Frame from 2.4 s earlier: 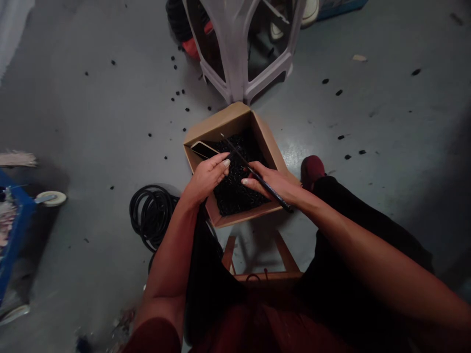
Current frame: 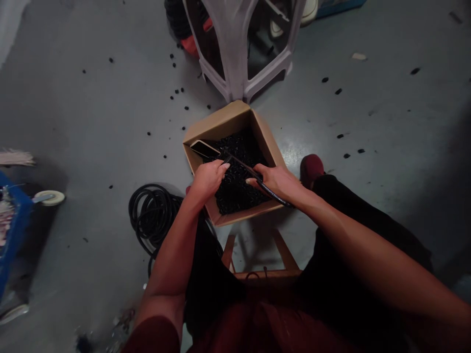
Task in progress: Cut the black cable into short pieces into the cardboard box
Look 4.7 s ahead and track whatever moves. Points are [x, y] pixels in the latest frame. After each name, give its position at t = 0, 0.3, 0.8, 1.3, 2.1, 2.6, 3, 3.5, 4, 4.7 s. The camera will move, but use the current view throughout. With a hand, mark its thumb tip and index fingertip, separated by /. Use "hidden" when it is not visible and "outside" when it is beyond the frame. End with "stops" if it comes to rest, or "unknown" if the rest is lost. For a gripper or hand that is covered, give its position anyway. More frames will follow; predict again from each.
large black scissors: [250, 171] [261, 160] [263, 152] [259, 160] [251, 165] stops
long black cable: [227, 160] [227, 156] [229, 151] [225, 149] [226, 151] [229, 154] [230, 158] [231, 157] [231, 163] [230, 158]
left hand: [227, 164]/[225, 177] [232, 161]/[236, 159] [234, 156]/[238, 154] [226, 155]/[230, 147] [227, 158]/[230, 146] [230, 160]/[233, 154] [231, 163]/[236, 166] [234, 164]/[238, 159] [233, 159]/[235, 169] [232, 162]/[234, 158]
right hand: [248, 180]/[256, 179] [251, 166]/[256, 167] [252, 161]/[254, 157] [248, 169]/[250, 162] [246, 178]/[249, 166] [246, 179]/[249, 166] [245, 179]/[250, 169] stops

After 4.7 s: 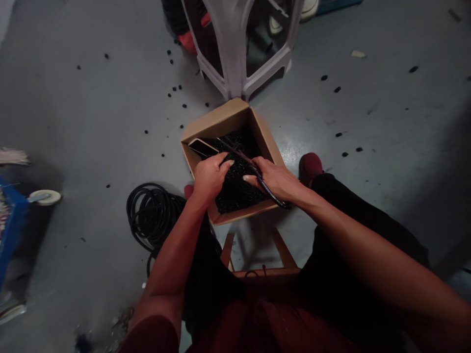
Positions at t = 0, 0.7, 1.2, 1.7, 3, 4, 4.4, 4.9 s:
large black scissors: [250, 165] [250, 167] [250, 169] [252, 172] [272, 141] [248, 168] stops
long black cable: [229, 157] [228, 158] [226, 159] [226, 152] [248, 166] [211, 146] [219, 149] [221, 150]
left hand: [231, 161]/[232, 157] [230, 162]/[230, 162] [227, 163]/[229, 165] [227, 156]/[232, 163] [248, 177]/[246, 174] [211, 154]/[217, 147] [219, 157]/[225, 149] [220, 157]/[224, 149]
right hand: [246, 177]/[250, 170] [248, 176]/[253, 174] [246, 178]/[252, 176] [245, 177]/[252, 177] [255, 157]/[260, 145] [239, 180]/[241, 170] stops

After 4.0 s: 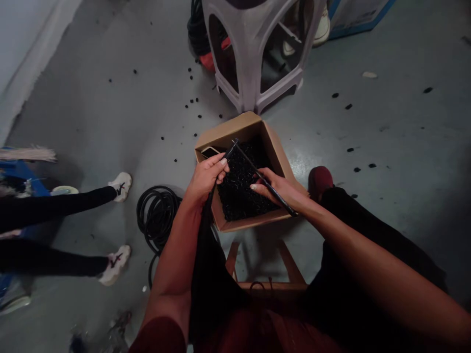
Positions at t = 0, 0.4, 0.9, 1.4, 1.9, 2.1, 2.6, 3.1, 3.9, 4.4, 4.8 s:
large black scissors: [261, 176] [260, 177] [262, 176] [262, 176] [262, 178] [261, 175] [264, 181] [272, 198] [257, 201] [257, 197] [258, 195]
long black cable: [228, 154] [235, 158] [237, 158] [240, 162] [241, 165] [241, 164] [241, 167] [247, 182] [231, 201] [234, 183] [238, 183]
left hand: [228, 161]/[233, 156] [235, 164]/[240, 158] [236, 165]/[239, 158] [238, 171]/[243, 164] [239, 172]/[244, 167] [241, 171]/[243, 166] [246, 173]/[243, 173] [254, 190]/[250, 186] [241, 191]/[241, 193] [240, 187]/[238, 190] [236, 186]/[242, 189]
right hand: [252, 187]/[254, 178] [252, 187]/[253, 178] [252, 186]/[254, 179] [253, 187]/[254, 181] [254, 184]/[257, 184] [254, 183]/[258, 183] [255, 189]/[258, 187] [264, 209]/[265, 201] [252, 213]/[255, 204] [249, 206]/[250, 197] [251, 206]/[252, 199]

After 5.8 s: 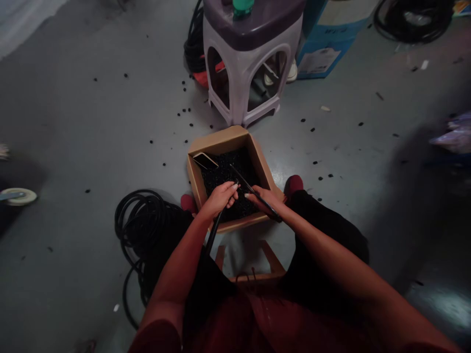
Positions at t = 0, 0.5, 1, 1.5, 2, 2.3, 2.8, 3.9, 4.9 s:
large black scissors: [254, 192] [257, 179] [265, 167] [256, 178] [250, 182] [251, 184] [250, 185] stops
long black cable: [236, 184] [244, 193] [249, 182] [224, 160] [229, 164] [229, 166] [228, 166] [231, 170] [231, 174]
left hand: [238, 186]/[240, 191] [251, 197]/[252, 183] [250, 190]/[252, 179] [223, 168]/[225, 157] [226, 170]/[230, 162] [224, 174]/[229, 165] [223, 174]/[228, 166] [227, 178]/[233, 171] [228, 183]/[229, 175]
right hand: [245, 196]/[252, 198] [246, 186]/[249, 179] [255, 172]/[257, 168] [246, 184]/[247, 179] [243, 190]/[243, 182] [243, 192]/[244, 183] [243, 196]/[242, 184] [243, 193]/[245, 190] [242, 193]/[245, 193]

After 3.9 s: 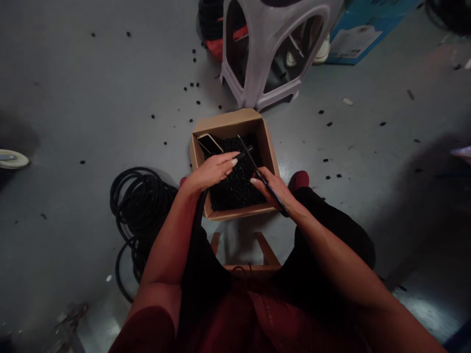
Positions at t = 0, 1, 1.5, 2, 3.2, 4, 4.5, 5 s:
large black scissors: [260, 175] [258, 177] [257, 179] [264, 172] [296, 148] [270, 161] [268, 165] [269, 166]
long black cable: [241, 154] [240, 159] [238, 161] [238, 153] [268, 167] [243, 136] [241, 136] [247, 140]
left hand: [236, 162]/[242, 155] [235, 169]/[237, 160] [234, 169]/[234, 162] [240, 163]/[244, 154] [260, 174]/[260, 172] [237, 143]/[242, 136] [235, 143]/[240, 136] [241, 148]/[246, 141]
right hand: [251, 181]/[253, 179] [249, 182]/[251, 182] [249, 183]/[255, 187] [254, 173]/[259, 179] [280, 159]/[286, 150] [259, 169]/[260, 161] [257, 174]/[257, 165] [257, 174]/[257, 165]

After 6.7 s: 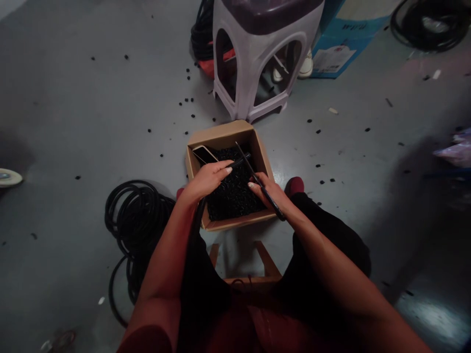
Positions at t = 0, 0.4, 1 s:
left hand: [231, 170]/[238, 166] [231, 173]/[238, 171] [229, 175]/[234, 175]

